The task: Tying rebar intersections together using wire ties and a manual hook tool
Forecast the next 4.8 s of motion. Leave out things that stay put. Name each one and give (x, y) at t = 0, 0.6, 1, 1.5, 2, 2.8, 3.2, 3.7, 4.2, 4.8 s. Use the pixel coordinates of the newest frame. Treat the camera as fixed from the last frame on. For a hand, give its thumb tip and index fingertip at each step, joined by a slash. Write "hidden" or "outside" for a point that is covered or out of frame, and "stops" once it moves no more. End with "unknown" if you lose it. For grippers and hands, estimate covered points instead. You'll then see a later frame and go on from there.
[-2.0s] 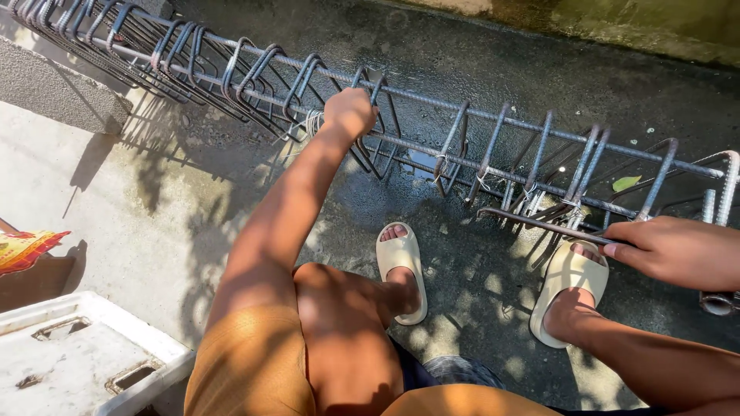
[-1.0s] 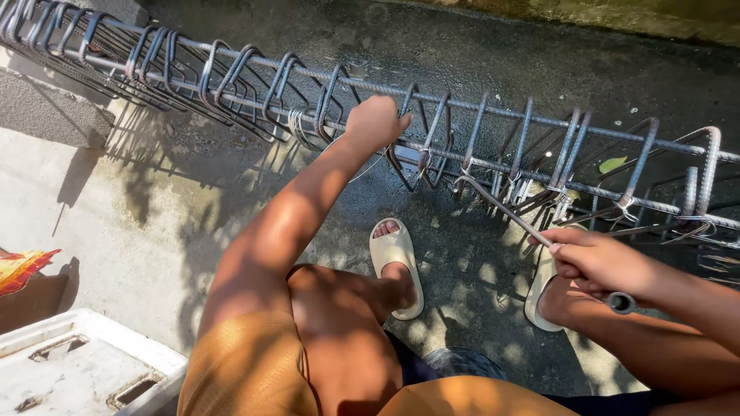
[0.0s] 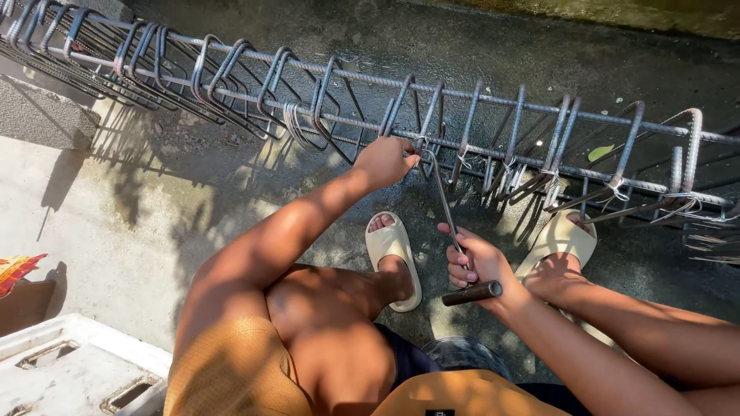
T-handled metal hook tool: (454, 235) (456, 243) (447, 248) (459, 243) (456, 243) (491, 214) (485, 196) (494, 211) (500, 207) (503, 210)
thin silver tie wire: (421, 153) (421, 160) (426, 156) (433, 155) (434, 145) stops
left hand: (413, 152)/(411, 152) (426, 174)/(429, 179) (442, 165)/(438, 196) (445, 168)/(447, 188) (434, 162)/(432, 183) (426, 162)/(422, 182) (429, 164)/(423, 183) (427, 161)/(429, 183) (431, 167)/(423, 187) (433, 165)/(425, 184)
right hand: (458, 238)/(441, 226) (467, 250)/(443, 237) (477, 264)/(461, 245) (463, 303)/(458, 271) (458, 309)/(446, 290) (513, 277)/(499, 257) (507, 240)/(505, 235) (517, 245)/(513, 243) (531, 269)/(504, 246) (520, 261)/(513, 249)

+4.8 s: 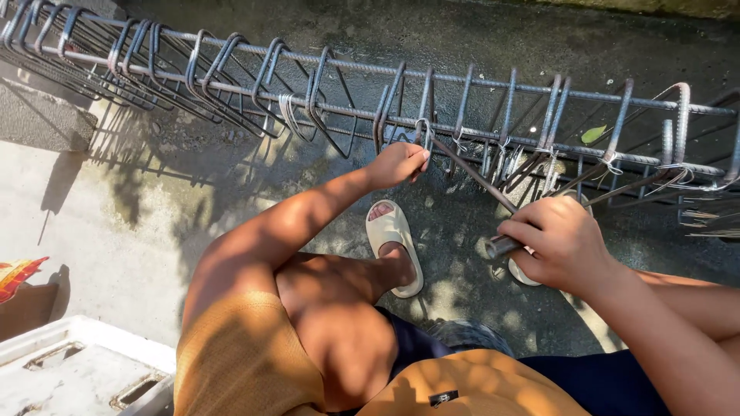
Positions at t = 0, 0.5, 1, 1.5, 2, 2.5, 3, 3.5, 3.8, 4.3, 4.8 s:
T-handled metal hook tool: (495, 193) (507, 172) (496, 181) (495, 193) (499, 175) (497, 199) (516, 190) (523, 219) stops
left hand: (426, 156)/(418, 175) (422, 153)/(412, 175) (428, 152)/(424, 171) (426, 153)/(426, 174) (423, 151)/(420, 172) (427, 154)/(426, 179) (425, 154)/(422, 176) (422, 156)/(410, 153) (424, 152)/(411, 161) stops
right hand: (514, 242)/(506, 230) (532, 195)/(532, 191) (531, 246)/(511, 220) (513, 232)/(524, 234) (517, 216)/(524, 203) (502, 235)/(510, 227) (557, 196)/(556, 194) (597, 221)/(584, 239) (584, 226)/(573, 238) (567, 231)/(562, 237) (559, 237)/(556, 240)

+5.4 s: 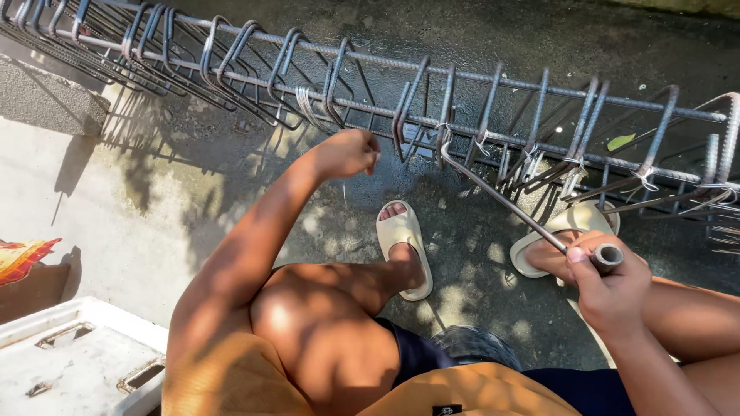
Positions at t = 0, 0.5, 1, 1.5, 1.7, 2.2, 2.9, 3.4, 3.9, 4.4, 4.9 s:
T-handled metal hook tool: (532, 223) (508, 240) (493, 227) (479, 198) (477, 177) (489, 182) (469, 190) (476, 190) (446, 192) (450, 168) (435, 188)
thin silver tie wire: hidden (318, 188) (356, 180) (441, 161) (458, 179) (467, 196) (451, 194) (446, 193) (432, 167) (424, 158) (362, 137)
left hand: (374, 156)/(375, 158) (334, 206)/(318, 189) (340, 172)/(338, 177) (451, 127)/(447, 144) (471, 151)/(472, 164) (461, 198)/(443, 207) (449, 196)/(444, 197) (428, 190)/(423, 202) (425, 163)/(425, 171) (419, 159)/(426, 174) (350, 119)/(366, 130)
right hand: (578, 255)/(577, 258) (538, 260)/(545, 250) (515, 249)/(526, 243) (484, 195)/(482, 168) (471, 184)/(479, 171) (474, 189)/(473, 200) (461, 204)/(466, 209) (466, 202)/(470, 208) (444, 195)/(451, 191) (442, 169)/(447, 175) (430, 193)/(435, 184)

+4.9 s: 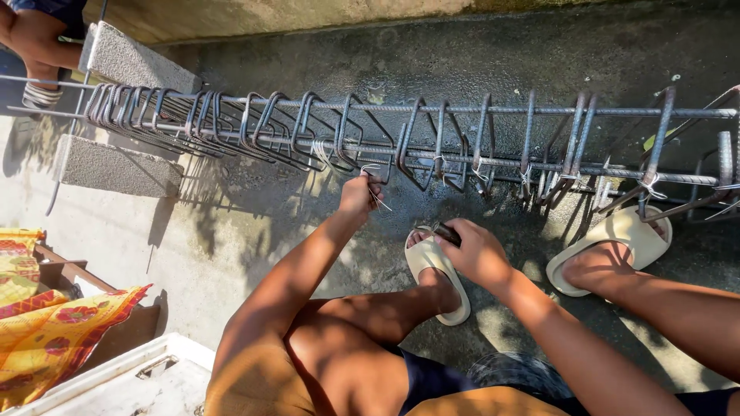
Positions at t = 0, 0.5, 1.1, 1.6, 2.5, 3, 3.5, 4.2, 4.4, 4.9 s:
T-handled metal hook tool: (443, 233) (441, 243) (444, 244) (446, 248) (451, 249) (441, 235) (449, 226) (459, 232) (457, 235) (469, 230)
thin silver tie wire: (375, 187) (392, 184) (390, 179) (391, 179) (374, 182) (413, 201) (431, 218) (373, 169) (381, 165) (386, 162)
left hand: (361, 173)/(378, 181) (392, 164)/(400, 174) (392, 163)/(397, 172) (395, 150)/(399, 163) (372, 186)/(379, 189) (393, 205)/(398, 211) (412, 223)/(410, 232) (355, 190)/(361, 199) (371, 177)/(377, 186) (381, 166)/(385, 175)
right hand: (438, 240)/(444, 228) (439, 251)/(444, 242) (443, 254)/(449, 245) (445, 258)/(451, 249) (449, 257)/(456, 248) (436, 236)/(441, 228) (455, 232)/(460, 225) (450, 238)/(460, 232) (451, 240)/(460, 235) (466, 226)/(473, 234)

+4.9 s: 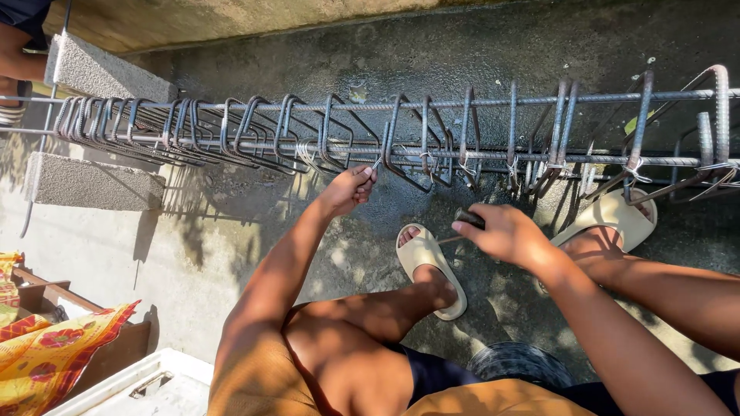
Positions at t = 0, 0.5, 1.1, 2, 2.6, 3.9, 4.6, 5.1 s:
T-handled metal hook tool: (462, 228) (528, 164) (488, 186) (466, 208) (442, 223) (430, 213) (429, 183) (418, 208)
thin silver tie wire: (376, 164) (376, 164) (377, 159) (377, 159) hidden (399, 145) stops
left hand: (372, 168)/(376, 176) (372, 165)/(373, 176) (370, 164)/(373, 172) (376, 159)/(377, 168) (388, 143)/(376, 176) (395, 140)/(387, 166) (399, 142)/(387, 168) (401, 115)/(392, 161)
right hand: (459, 224)/(468, 232) (607, 138)/(594, 159) (569, 177)/(552, 192) (524, 217)/(510, 227) (470, 248)/(465, 256) (465, 262)/(460, 245) (444, 215)/(430, 193) (427, 269)/(418, 251)

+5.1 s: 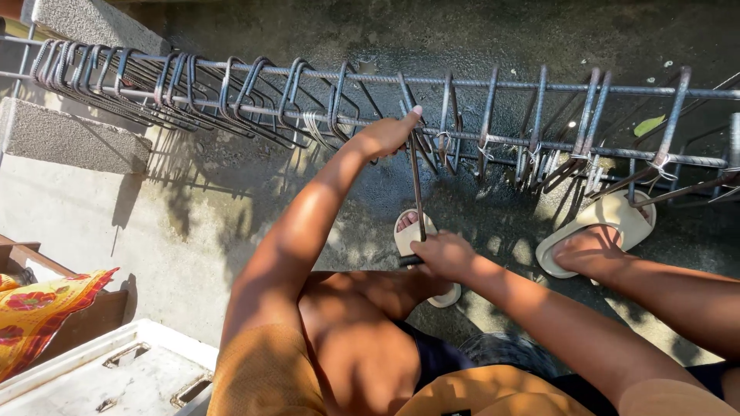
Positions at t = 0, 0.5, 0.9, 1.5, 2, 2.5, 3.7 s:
T-handled metal hook tool: (419, 202) (437, 208) (461, 210) (445, 147) (451, 149) (482, 104) (490, 174)
left hand: (416, 106)/(401, 152) (401, 128)/(401, 155) (403, 132)/(401, 155) (401, 137)/(400, 158) (403, 134)/(404, 159) (404, 138)/(405, 162) (405, 140)/(405, 160)
right hand: (423, 264)/(415, 245) (442, 277)/(432, 236) (472, 258)/(469, 215) (487, 165)/(498, 171) (498, 176)/(490, 166) (551, 139)/(518, 118) (533, 202)/(517, 184)

